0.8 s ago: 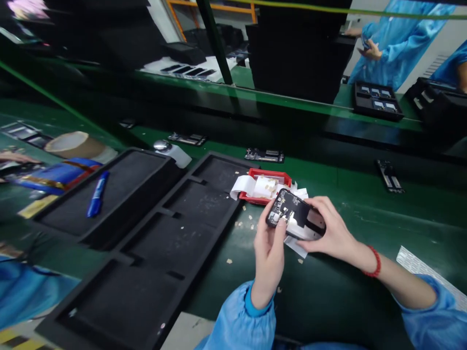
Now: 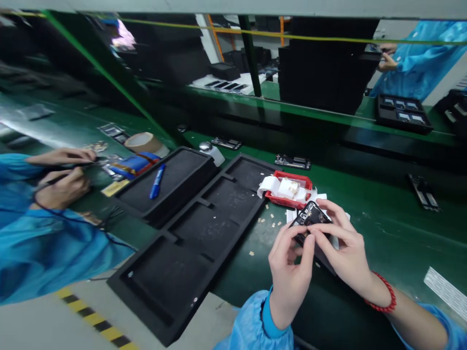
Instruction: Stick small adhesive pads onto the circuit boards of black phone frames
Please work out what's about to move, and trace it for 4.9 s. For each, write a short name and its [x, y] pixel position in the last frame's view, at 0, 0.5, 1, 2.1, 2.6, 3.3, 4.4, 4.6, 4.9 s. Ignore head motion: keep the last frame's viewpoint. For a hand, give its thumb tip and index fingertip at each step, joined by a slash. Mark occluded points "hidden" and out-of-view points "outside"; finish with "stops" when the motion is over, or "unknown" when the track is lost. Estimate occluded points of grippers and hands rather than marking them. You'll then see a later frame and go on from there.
black phone frame: [314, 231] [308, 236] [302, 234] [292, 233] [293, 232] [295, 229] [380, 180] [398, 184] [417, 201]
white sheet of adhesive pads: [321, 240] [321, 240] [321, 240] [321, 240] [321, 240] [321, 240] [321, 240] [321, 240] [329, 249]
left hand: [307, 235]/[308, 233] [304, 232]/[315, 236] [292, 231]/[301, 236] [295, 239]/[280, 216] [294, 241]/[279, 220] [293, 235]/[281, 218] [281, 222]/[274, 202] [291, 237]/[289, 226] [311, 245]/[317, 244]
right hand: [313, 231]/[305, 231] [311, 228]/[307, 227] [306, 220]/[305, 228] [306, 238]/[304, 240] [304, 240]/[303, 246] [304, 238]/[303, 244] [391, 180]/[383, 180] [403, 162]/[395, 164] [362, 206]/[358, 197]

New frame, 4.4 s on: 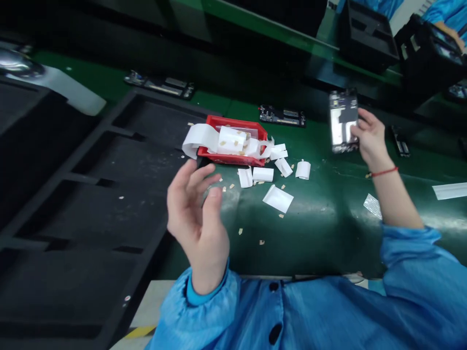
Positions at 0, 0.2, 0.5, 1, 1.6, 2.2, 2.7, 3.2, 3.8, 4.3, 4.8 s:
black phone frame: [344, 121] [358, 127] [413, 142] stops
white sheet of adhesive pads: [278, 198] [278, 198] [285, 209] [313, 249] [300, 213] [296, 217] [292, 218] [289, 236] [289, 230] [244, 217] [254, 211]
small white backing paper strip: hidden hidden hidden hidden hidden hidden hidden [306, 230] [307, 222] [290, 225] hidden
left hand: [219, 187]/[200, 160] [244, 200]/[240, 189] [270, 203]/[277, 201] [274, 238]/[291, 244] [293, 217]/[294, 201] [288, 211]/[291, 202] [288, 207]/[283, 203] [290, 223]/[292, 217] [298, 215]/[298, 225] [261, 195]/[261, 202] [247, 195]/[238, 184]
right hand: [353, 121]/[345, 123] [365, 101]/[357, 104] [323, 154]/[319, 144] [304, 256]/[292, 245] [303, 213]/[305, 198] [301, 207]/[301, 211] [303, 204]/[297, 212] [299, 218]/[301, 217] [293, 212]/[299, 218] [291, 205]/[286, 218] [230, 128]/[227, 127]

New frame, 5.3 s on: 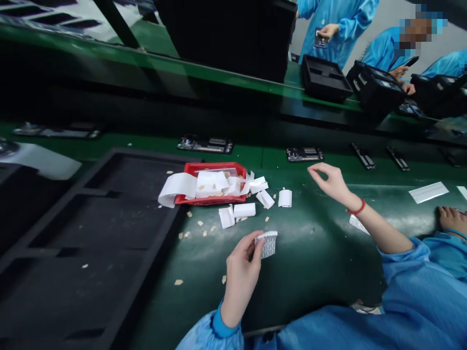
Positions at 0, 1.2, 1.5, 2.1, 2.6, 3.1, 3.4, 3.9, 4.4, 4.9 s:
black phone frame: [304, 154] [252, 226] [245, 235] [229, 247] [194, 292] [168, 301] [155, 286] [190, 273] [202, 270] [206, 270]
white sheet of adhesive pads: [267, 244] [264, 282] stops
left hand: [263, 240]/[262, 235] [249, 235]/[224, 221] [242, 244]/[248, 244] [239, 248]/[245, 245] [201, 256]/[187, 244] [203, 247]/[190, 230] [208, 247]/[192, 230] [215, 255]/[190, 233] [215, 264]/[174, 245] [217, 254]/[175, 241]
right hand: [308, 172]/[305, 172] [254, 229]/[257, 220] [244, 238]/[245, 241] [242, 237]/[244, 243] [207, 177]/[207, 181] [205, 171]/[208, 171] [223, 215]/[222, 220] [225, 245]/[224, 256] [220, 249]/[219, 261] [221, 252]/[214, 263]

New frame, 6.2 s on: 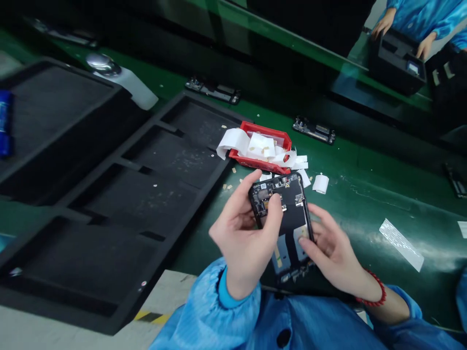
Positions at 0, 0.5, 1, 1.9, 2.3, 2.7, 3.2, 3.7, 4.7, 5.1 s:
black phone frame: [285, 228] [387, 151] [416, 167] stops
black phone frame: [314, 130] [314, 130] [323, 131] [309, 221] [305, 224] [299, 232] [267, 243] [289, 249] [295, 250] [299, 250]
left hand: [278, 192]/[263, 169] [257, 193]/[244, 176] [277, 193]/[274, 182] [279, 229]/[288, 225] [279, 230]/[289, 227] [272, 217]/[278, 221] [245, 219]/[227, 198] [273, 225]/[265, 202] [292, 228]/[274, 206] [292, 226]/[277, 207]
right hand: [302, 238]/[305, 201] [376, 133]/[378, 129] [318, 144]/[326, 131] [298, 228]/[290, 229] [290, 221]/[291, 224] [301, 199]/[301, 207] [263, 134]/[261, 141] [287, 228]/[291, 236] [293, 228]/[299, 244] [302, 233]/[306, 245]

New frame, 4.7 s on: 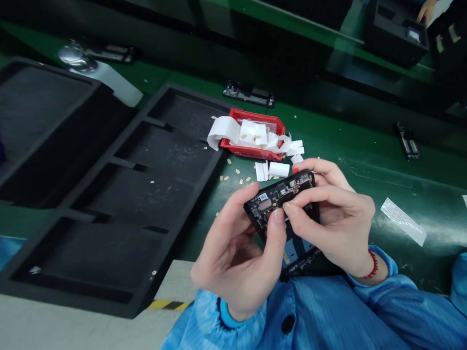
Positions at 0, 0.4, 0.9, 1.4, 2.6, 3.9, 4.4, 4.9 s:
black phone frame: [285, 224] [287, 223] [288, 222] [296, 228] [284, 221] [284, 221] [278, 223] [265, 223]
white sheet of adhesive pads: hidden hidden hidden hidden [303, 223] [302, 219] [297, 214] [292, 217]
left hand: [281, 204]/[258, 180] [281, 202]/[260, 180] [282, 202]/[258, 179] [284, 204]/[258, 169] [295, 216]/[299, 216] [293, 209]/[296, 209] [284, 207]/[289, 202] [256, 197]/[259, 193]
right hand: [283, 205]/[289, 219] [293, 209]/[294, 217] [290, 207]/[297, 212] [290, 195]/[298, 168] [302, 214]/[300, 213] [303, 208]/[297, 214] [306, 210]/[304, 215] [292, 232]/[296, 234]

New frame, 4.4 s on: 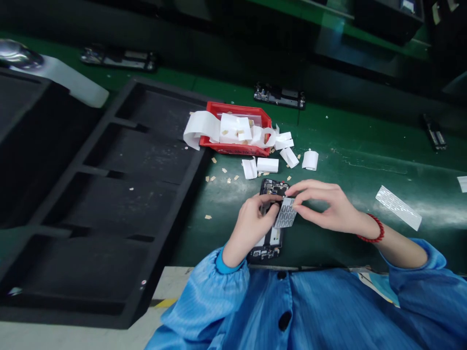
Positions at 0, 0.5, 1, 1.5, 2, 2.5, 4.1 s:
black phone frame: [269, 222] [251, 225] [285, 213] [287, 218] [288, 216] [289, 216] [289, 209]
white sheet of adhesive pads: [286, 213] [273, 220] hidden hidden hidden hidden hidden
left hand: [275, 205]/[280, 199] [241, 198]/[245, 193] [270, 217]/[292, 179] [288, 228]/[300, 173] [293, 219]/[297, 165] [290, 214]/[298, 175] unknown
right hand: [295, 208]/[293, 212] [274, 236]/[278, 239] [292, 216]/[292, 221] [287, 228]/[294, 234] [286, 231]/[295, 237] [286, 234]/[295, 237] [307, 221]/[322, 168]

